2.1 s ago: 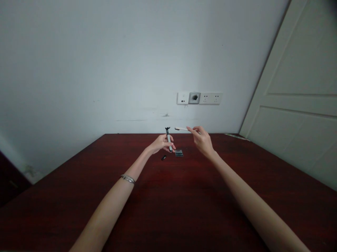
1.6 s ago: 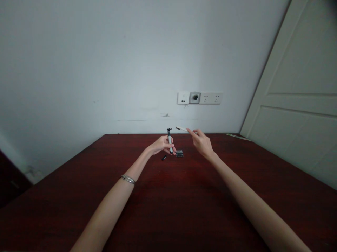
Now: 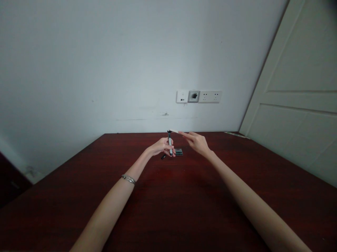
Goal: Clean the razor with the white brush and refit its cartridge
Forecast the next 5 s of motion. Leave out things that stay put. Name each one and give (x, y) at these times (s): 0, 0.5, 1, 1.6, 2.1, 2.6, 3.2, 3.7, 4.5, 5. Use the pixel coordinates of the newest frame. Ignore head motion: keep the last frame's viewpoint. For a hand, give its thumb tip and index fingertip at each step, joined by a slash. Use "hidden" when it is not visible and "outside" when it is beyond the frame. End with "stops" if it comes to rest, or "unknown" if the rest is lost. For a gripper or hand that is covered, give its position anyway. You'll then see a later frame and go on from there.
left hand: (175, 148)/(172, 145) (174, 150)/(172, 146) (173, 151)/(171, 147) (172, 153)/(171, 149) (172, 154)/(170, 149) (171, 154)/(170, 150) (170, 151)/(168, 147) (175, 149)/(172, 145) (174, 146)/(170, 143) (172, 145)/(172, 140)

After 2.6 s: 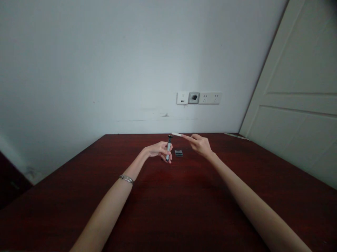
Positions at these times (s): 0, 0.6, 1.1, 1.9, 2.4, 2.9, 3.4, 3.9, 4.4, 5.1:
grey and black razor handle: (169, 148) (168, 145) (171, 143) (169, 143) stops
left hand: (172, 155)/(170, 151) (171, 152)/(169, 148) (176, 149)/(172, 145) (174, 147)/(171, 144) (173, 146)/(173, 141) (173, 146)/(172, 140) (174, 146)/(173, 142) (170, 144)/(171, 141) (169, 142)/(172, 142) (166, 141)/(172, 141)
right hand: (190, 140)/(183, 135) (193, 138)/(186, 132) (187, 139)/(182, 132) (187, 138)/(181, 132) (185, 135)/(182, 129) (181, 137)/(177, 132) (181, 137)/(177, 131) (185, 135)/(180, 132) (185, 134)/(190, 143) (189, 134)/(193, 142)

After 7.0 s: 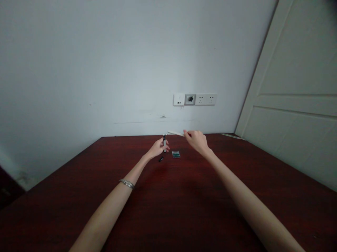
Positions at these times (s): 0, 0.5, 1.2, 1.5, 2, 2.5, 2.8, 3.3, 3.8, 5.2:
white brush: (182, 135) (174, 138) (173, 143) stops
right hand: (185, 131)/(188, 140) (175, 141)/(174, 144) (173, 146)/(171, 145) stops

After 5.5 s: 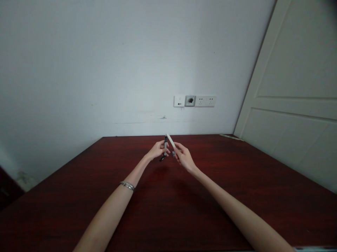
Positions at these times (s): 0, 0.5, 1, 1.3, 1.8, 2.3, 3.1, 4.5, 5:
white brush: (173, 145) (172, 145) (171, 145) (172, 146) (176, 144) (173, 139) (174, 138) (181, 138) (182, 139)
right hand: (173, 147)/(171, 144) (173, 148)/(170, 145) (172, 149)/(169, 145) (172, 150)/(169, 146) (177, 146)/(175, 145) (174, 140)/(175, 141) (175, 139)/(176, 140) (181, 139)/(187, 145) (181, 141)/(181, 143)

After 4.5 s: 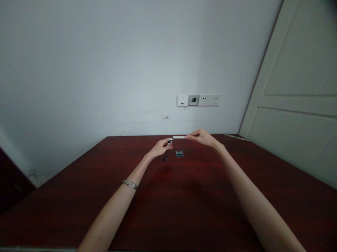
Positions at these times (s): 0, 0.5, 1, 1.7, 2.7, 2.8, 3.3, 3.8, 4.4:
right hand: (186, 138)/(191, 144) (186, 140)/(186, 142) (185, 139)/(185, 141) (183, 134)/(180, 130) (181, 137)/(178, 134) (182, 137)/(179, 135) (181, 137)/(178, 134) (182, 136)/(178, 134) (190, 133)/(188, 137)

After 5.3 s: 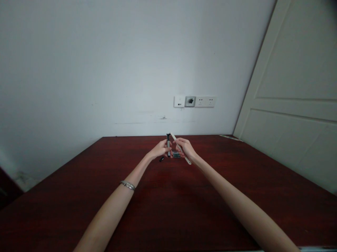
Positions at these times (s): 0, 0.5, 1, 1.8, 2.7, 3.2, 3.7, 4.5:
white brush: (180, 147) (180, 147) (179, 147) (178, 148) (181, 138) (179, 141) stops
left hand: (174, 149)/(172, 146) (174, 148)/(172, 145) (174, 149)/(172, 146) (173, 149)/(171, 146) (167, 146)/(168, 143) (165, 143)/(169, 144) stops
right hand: (176, 140)/(175, 142) (175, 139)/(174, 141) (174, 140)/(173, 143) (173, 140)/(173, 143) (176, 135)/(175, 141) (178, 141)/(182, 146) stops

